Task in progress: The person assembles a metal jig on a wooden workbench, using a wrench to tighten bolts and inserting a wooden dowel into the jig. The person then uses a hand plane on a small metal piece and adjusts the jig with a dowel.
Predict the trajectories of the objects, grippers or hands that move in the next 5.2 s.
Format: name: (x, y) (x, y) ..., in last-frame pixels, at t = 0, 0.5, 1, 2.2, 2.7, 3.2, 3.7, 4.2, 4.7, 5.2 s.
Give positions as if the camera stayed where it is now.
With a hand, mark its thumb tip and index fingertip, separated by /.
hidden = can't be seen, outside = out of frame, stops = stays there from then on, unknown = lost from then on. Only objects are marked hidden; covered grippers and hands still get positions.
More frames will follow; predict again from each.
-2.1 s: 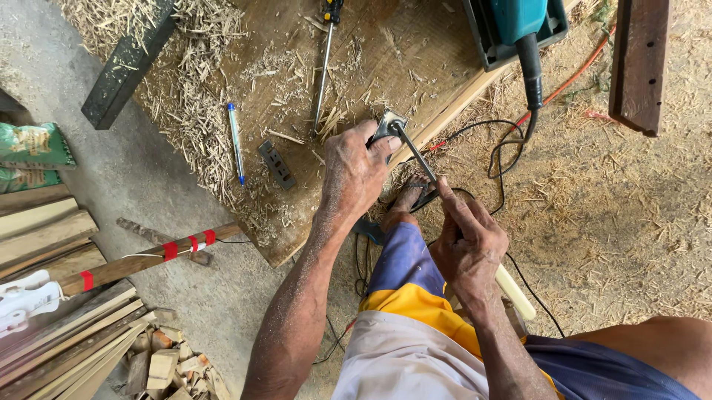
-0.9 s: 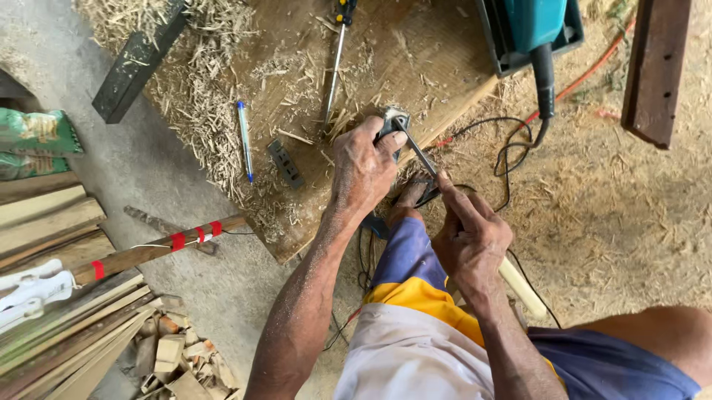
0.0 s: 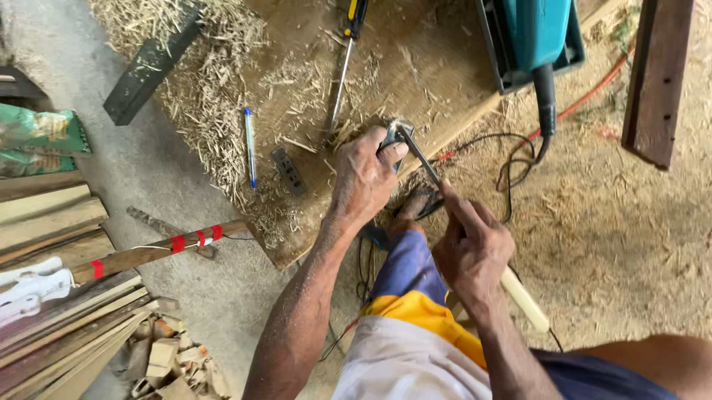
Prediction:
metal file with cream handle: (464, 217) (464, 231) (475, 238) (458, 232) (457, 233) (461, 228) (455, 224) (453, 226) (447, 223) (447, 219)
three-hole metal clamp plate: (393, 139) (395, 147) (395, 145) (398, 150) (396, 149) (398, 146) (400, 151) (398, 152) (398, 152) (394, 146)
left hand: (407, 152)/(393, 150) (399, 153)/(392, 158) (393, 149)/(391, 151) (396, 153)/(393, 156) (405, 150)/(393, 159) (400, 156)/(395, 157) (404, 166)/(395, 153) (396, 166)/(393, 155) (397, 168)/(393, 153) (397, 162)/(391, 152)
right hand: (454, 204)/(442, 182) (460, 220)/(450, 199) (460, 221)/(449, 197) (450, 219)/(442, 196) (452, 218)/(443, 196) (457, 222)/(445, 198) (455, 221)/(442, 196) (449, 217)/(440, 194) (449, 216)/(439, 193) (444, 215)/(434, 197)

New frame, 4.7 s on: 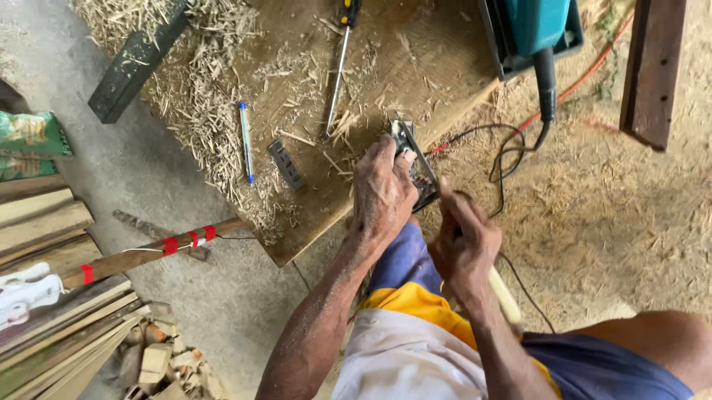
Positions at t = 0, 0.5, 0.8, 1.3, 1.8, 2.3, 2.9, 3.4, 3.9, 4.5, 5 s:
metal file with cream handle: (453, 210) (453, 206) (449, 203) (453, 209) (451, 214) (451, 219) (452, 219) (451, 212) (452, 213) (476, 197) (488, 191)
three-hole metal clamp plate: (402, 141) (398, 135) (398, 137) (397, 138) (398, 140) (398, 143) (398, 143) (398, 142) (397, 140) (404, 171) (429, 208)
left hand: (402, 158)/(397, 143) (401, 151)/(394, 142) (398, 153)/(391, 137) (398, 154)/(390, 140) (397, 156)/(388, 137) (398, 156)/(395, 149) (399, 157)/(393, 147) (396, 158)/(388, 136) (398, 158)/(389, 139) (403, 186)/(405, 168) (427, 221)/(423, 199)
right hand: (454, 203)/(444, 181) (449, 202)/(440, 185) (447, 200)/(437, 179) (445, 203)/(437, 181) (445, 200)/(436, 177) (449, 205)/(441, 183) (445, 208)/(436, 181) (449, 210)/(440, 187) (448, 210)/(439, 188) (467, 188)/(465, 167) (454, 205)/(458, 217)

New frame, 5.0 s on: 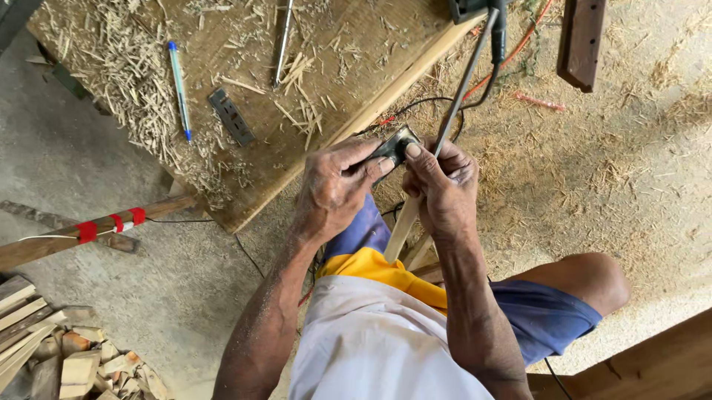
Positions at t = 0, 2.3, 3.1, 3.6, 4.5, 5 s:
metal file with cream handle: (442, 139) outside outside stops
three-hole metal clamp plate: (389, 151) (677, 286) outside outside outside outside
left hand: (389, 162)/(384, 142) (660, 285)/(687, 289) outside outside outside outside
right hand: (413, 148)/(417, 161) outside outside outside outside unknown

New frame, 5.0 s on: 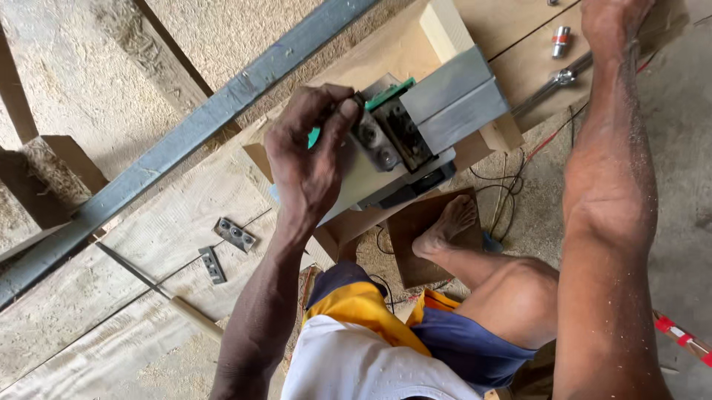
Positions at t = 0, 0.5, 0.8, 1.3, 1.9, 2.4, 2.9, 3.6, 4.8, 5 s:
three-hole metal clamp plate: (370, 137) (408, 134) (403, 136) (398, 138) (410, 122) (409, 132) (413, 129) (410, 126) (408, 133) (408, 133)
small dark bolt: hidden hidden (486, 176) (430, 178) (429, 180) (430, 177) (429, 178) (429, 179) (447, 175) (439, 188)
left hand: (351, 109)/(352, 99) (397, 110)/(395, 98) (393, 115)/(392, 102) (383, 115)/(383, 106) (396, 101)/(397, 77) (394, 110)/(394, 87) (394, 102)/(387, 98) (391, 103)/(388, 95) (439, 197)/(443, 175) (428, 208)/(431, 188)

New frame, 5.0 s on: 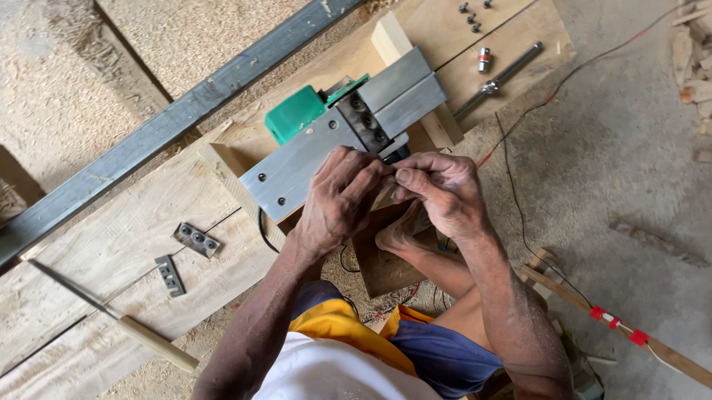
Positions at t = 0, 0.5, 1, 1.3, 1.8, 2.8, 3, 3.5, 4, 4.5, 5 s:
small dark bolt: (393, 171) (397, 168) (391, 172) (389, 176) (387, 168) (400, 140) (398, 136) (406, 140) (389, 139) (380, 136) (384, 133)
left hand: (384, 188)/(386, 166) (386, 178)/(386, 172) (386, 179)/(381, 171) (390, 185)/(383, 172) (379, 175)/(381, 164) (361, 141)/(363, 120) (358, 117)/(352, 95) (377, 180)/(383, 146) (381, 203)/(394, 164) (395, 206)/(398, 169) (401, 206)/(403, 155)
right hand: (403, 176)/(398, 167) (405, 175)/(398, 165) (400, 176)/(395, 164) (396, 178)/(394, 170) (399, 174)/(397, 162) (412, 144)/(409, 134) (407, 138)/(408, 129) (416, 142)/(415, 135) (403, 141)/(400, 131) (401, 145)/(386, 133) (401, 139)/(387, 127)

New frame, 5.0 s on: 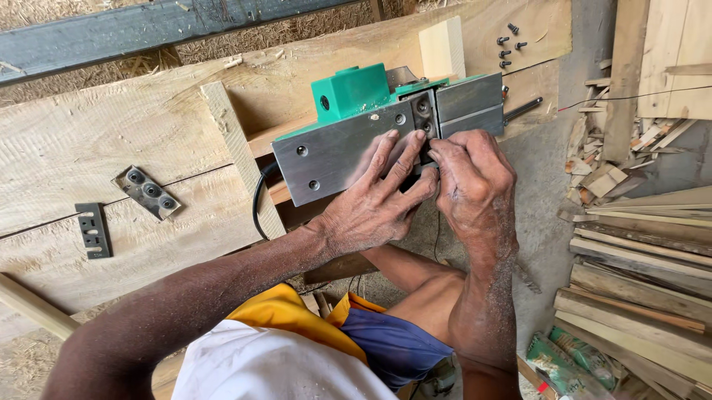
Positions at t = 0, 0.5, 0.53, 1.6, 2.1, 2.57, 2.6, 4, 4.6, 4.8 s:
small dark bolt: (428, 144) (430, 145) (429, 144) (422, 145) (416, 149) stops
left hand: (403, 215)/(429, 169) (401, 227)/(436, 169) (401, 227)/(435, 168) (375, 212)/(410, 176) (368, 211)/(397, 186) (368, 209)/(393, 184) (366, 210)/(391, 186) (368, 210)/(390, 179) (365, 207)/(398, 174) (366, 205)/(398, 173)
right hand: (442, 156)/(438, 142) (436, 150)/(442, 140) (436, 150)/(442, 140) (424, 154)/(434, 142) (421, 160)/(425, 150) (417, 158)/(427, 151) (418, 158)/(425, 149) stops

